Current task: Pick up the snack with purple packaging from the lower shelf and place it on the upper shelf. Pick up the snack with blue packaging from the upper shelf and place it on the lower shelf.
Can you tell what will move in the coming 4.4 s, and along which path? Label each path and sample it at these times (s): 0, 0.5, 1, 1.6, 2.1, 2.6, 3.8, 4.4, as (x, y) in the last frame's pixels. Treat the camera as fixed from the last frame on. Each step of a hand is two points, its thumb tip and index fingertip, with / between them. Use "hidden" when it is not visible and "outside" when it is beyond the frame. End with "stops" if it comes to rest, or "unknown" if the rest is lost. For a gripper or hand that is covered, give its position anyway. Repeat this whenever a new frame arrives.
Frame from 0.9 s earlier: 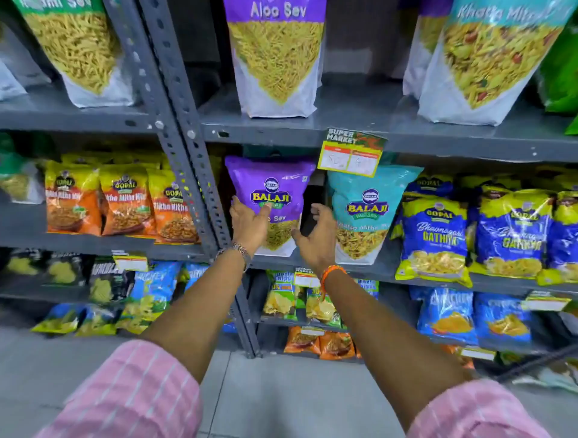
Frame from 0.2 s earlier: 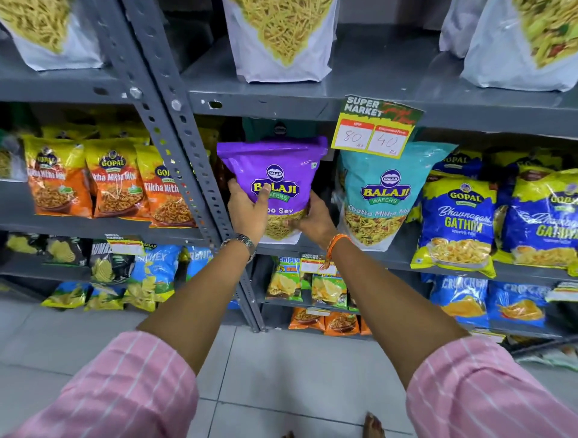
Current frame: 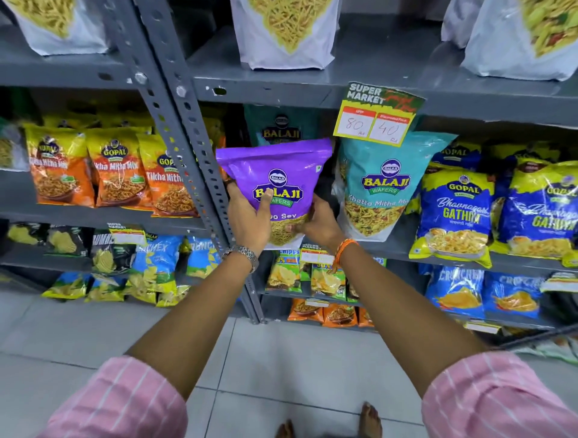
purple Balaji Aloo Sev snack bag: (276, 193) (299, 176) outside outside outside stops
teal-blue Balaji Khatta Mitha snack bag: (531, 27) (531, 27) (531, 27) (531, 27) (531, 27) outside outside (301, 191)
left hand: (269, 187)/(246, 186) (287, 160)/(252, 153) outside outside outside outside/(499, 15) (577, 160)/(473, 84) (312, 261)/(268, 223)
right hand: (283, 231)/(294, 200) (318, 237)/(334, 190) outside outside outside outside outside (316, 195)/(325, 176)

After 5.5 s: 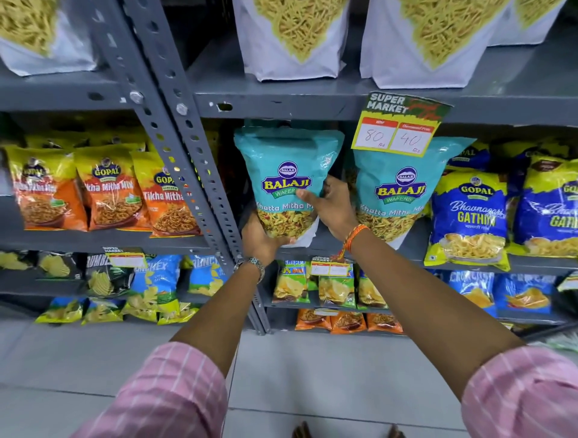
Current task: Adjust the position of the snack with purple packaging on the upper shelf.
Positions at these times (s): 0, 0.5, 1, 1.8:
purple Balaji Aloo Sev snack bag: (432, 25) (432, 25) (432, 25) outside
teal-blue Balaji Khatta Mitha snack bag: (287, 187) (291, 188) (325, 191) hidden
left hand: (298, 242)/(267, 217) (305, 248)/(267, 208) (426, 55)/outside outside
right hand: (299, 191)/(306, 179) (343, 222)/(355, 199) outside outside

